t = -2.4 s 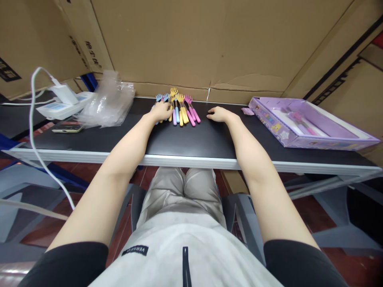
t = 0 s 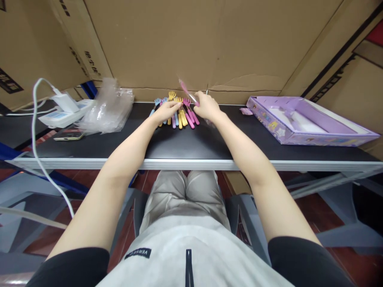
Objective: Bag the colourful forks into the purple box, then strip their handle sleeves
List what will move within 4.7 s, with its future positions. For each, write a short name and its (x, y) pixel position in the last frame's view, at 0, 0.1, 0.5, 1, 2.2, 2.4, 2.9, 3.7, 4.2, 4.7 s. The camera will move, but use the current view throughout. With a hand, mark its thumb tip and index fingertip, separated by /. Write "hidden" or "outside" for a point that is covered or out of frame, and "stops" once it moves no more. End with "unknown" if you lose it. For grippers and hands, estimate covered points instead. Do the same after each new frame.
pink hand-shaped fork: (194, 100) (189, 100) (184, 108) (182, 106) (205, 103) (203, 103) (201, 104) (198, 105) (196, 106) (186, 100)
clear plastic sleeve: (193, 98) (187, 97) (181, 104) (183, 103) (211, 100) (210, 100) (211, 101) (217, 101) (218, 100) (223, 92)
small purple label card: (181, 82) (175, 77) (164, 81) (188, 74) (242, 87) (239, 88) (241, 91) (250, 92) (247, 100) hidden
left hand: (184, 103)/(186, 109) (187, 103)/(187, 111) (191, 103)/(188, 115) (192, 102)/(189, 106) (182, 114)/(181, 107) (182, 114)/(179, 109) (179, 114)/(178, 110) (174, 113)/(174, 110) (179, 116)/(175, 115) (174, 110)/(176, 105)
right hand: (195, 108)/(193, 101) (194, 110)/(190, 104) (183, 117)/(181, 114) (177, 104)/(183, 109) (205, 94)/(205, 98) (203, 95)/(204, 99) (218, 95)/(210, 97) (235, 91)/(224, 91) (234, 95)/(224, 90) (248, 90)/(236, 84)

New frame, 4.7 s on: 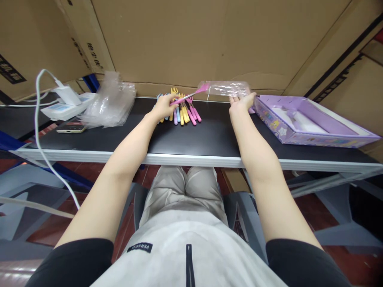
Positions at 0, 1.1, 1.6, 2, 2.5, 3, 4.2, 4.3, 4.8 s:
pink hand-shaped fork: (189, 96) (165, 102) (165, 99) hidden hidden hidden hidden hidden (165, 96)
clear plastic sleeve: (226, 88) (220, 97) (204, 98) (188, 131) (195, 136) (187, 142) (192, 146) (184, 147) (165, 143)
small purple label card: hidden hidden hidden (192, 110) (187, 97) (188, 105) (186, 109) (186, 111) (184, 112)
left hand: (177, 106)/(179, 101) (169, 108)/(167, 106) (169, 101)/(169, 101) (185, 98)/(182, 105) (184, 102)/(181, 103) (184, 109)/(183, 104) (184, 104)/(181, 105) (185, 104)/(181, 105) (187, 103)/(183, 105)
right hand: (252, 87)/(240, 81) (244, 89)/(232, 84) (225, 83)/(217, 87) (191, 103)/(190, 105) (186, 115)/(184, 117) (190, 107)/(189, 108) (189, 111)/(190, 105) (188, 110)/(191, 106) (187, 110)/(190, 110)

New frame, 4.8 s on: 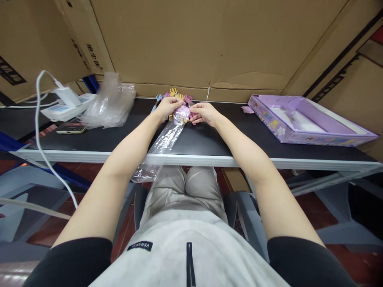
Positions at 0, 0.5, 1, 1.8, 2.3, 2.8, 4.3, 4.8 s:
clear plastic sleeve: (165, 143) (171, 139) (172, 138) (166, 137) (164, 139) (165, 139) (170, 137) (170, 137)
small purple label card: (183, 112) (188, 107) (189, 104) (187, 105) (186, 106) (191, 101) hidden hidden
left hand: (186, 103)/(182, 105) (187, 110)/(182, 111) (186, 111)/(183, 108) (180, 108)/(182, 105) stops
right hand: (186, 111)/(189, 110) (192, 107)/(196, 104) (193, 105)/(197, 102) (190, 104)/(194, 105) (190, 107)/(193, 107) (195, 102)/(200, 100) unknown

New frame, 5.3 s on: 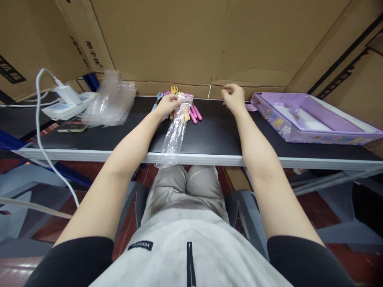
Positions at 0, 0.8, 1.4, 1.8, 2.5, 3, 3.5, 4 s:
clear plastic sleeve: (177, 129) (190, 101) (199, 89) (182, 73) (115, 96) (112, 97) (111, 100) (108, 103)
left hand: (184, 103)/(180, 102) (190, 101)/(185, 95) (187, 110)/(194, 94) (175, 98)/(176, 80) (138, 94)/(128, 95) (140, 105)/(130, 104) (151, 109)/(131, 101) (153, 107)/(138, 98)

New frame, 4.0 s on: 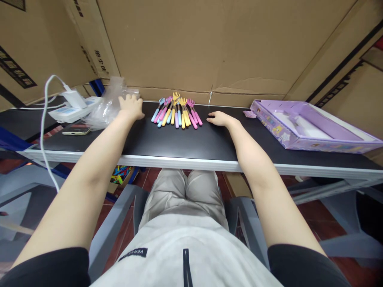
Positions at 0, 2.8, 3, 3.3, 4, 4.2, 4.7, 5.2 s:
purple hand-shaped fork: hidden (258, 53) (214, 83) (207, 97) (210, 98) (210, 98) (210, 102) (208, 104)
clear plastic sleeve with purple header: hidden (261, 45) (215, 79) (211, 90) (215, 96) (215, 96) (216, 101) (214, 103)
left hand: (155, 112)/(140, 103) (184, 107)/(187, 105) (187, 105)/(189, 107) (191, 106)/(190, 112) (190, 115)/(187, 117) (196, 115)/(186, 115) (192, 106)/(183, 107) (193, 108)/(187, 105)
right hand: (207, 120)/(208, 114) (254, 70)/(238, 74) (213, 87)/(209, 90) (198, 102)/(201, 101) (202, 101)/(207, 99) (202, 101)/(207, 99) stops

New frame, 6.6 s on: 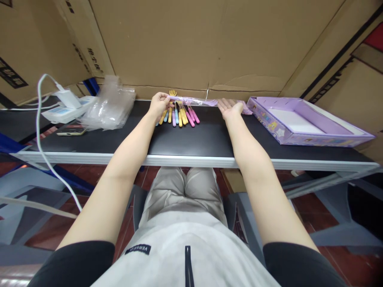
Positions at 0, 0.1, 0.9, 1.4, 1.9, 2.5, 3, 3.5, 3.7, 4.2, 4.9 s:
purple hand-shaped fork: (194, 100) (194, 101) (198, 105) (195, 104) (186, 105) (162, 99) (162, 104) (162, 104) (162, 103) (158, 107) (158, 107)
clear plastic sleeve with purple header: (212, 104) (212, 104) (214, 102) (215, 101) (210, 97) (213, 98) (209, 102) (203, 104) (199, 108) (187, 126) (181, 134)
left hand: (174, 98)/(166, 98) (174, 99)/(166, 98) (180, 108)/(179, 109) (183, 111)/(179, 110) (183, 110)/(182, 111) (163, 108)/(164, 102) (166, 110)/(164, 107) (168, 111)/(166, 107) (167, 109)/(167, 107) (191, 94)/(187, 106) (185, 114)/(183, 112)
right hand: (235, 93)/(228, 94) (237, 94)/(230, 94) (216, 94)/(212, 96) (232, 96)/(223, 91) (225, 88)/(221, 91) (228, 87)/(222, 89) (219, 88)/(216, 92) (212, 88)/(211, 94) (207, 91)/(207, 95) (184, 105)/(184, 108) (190, 106)/(191, 108)

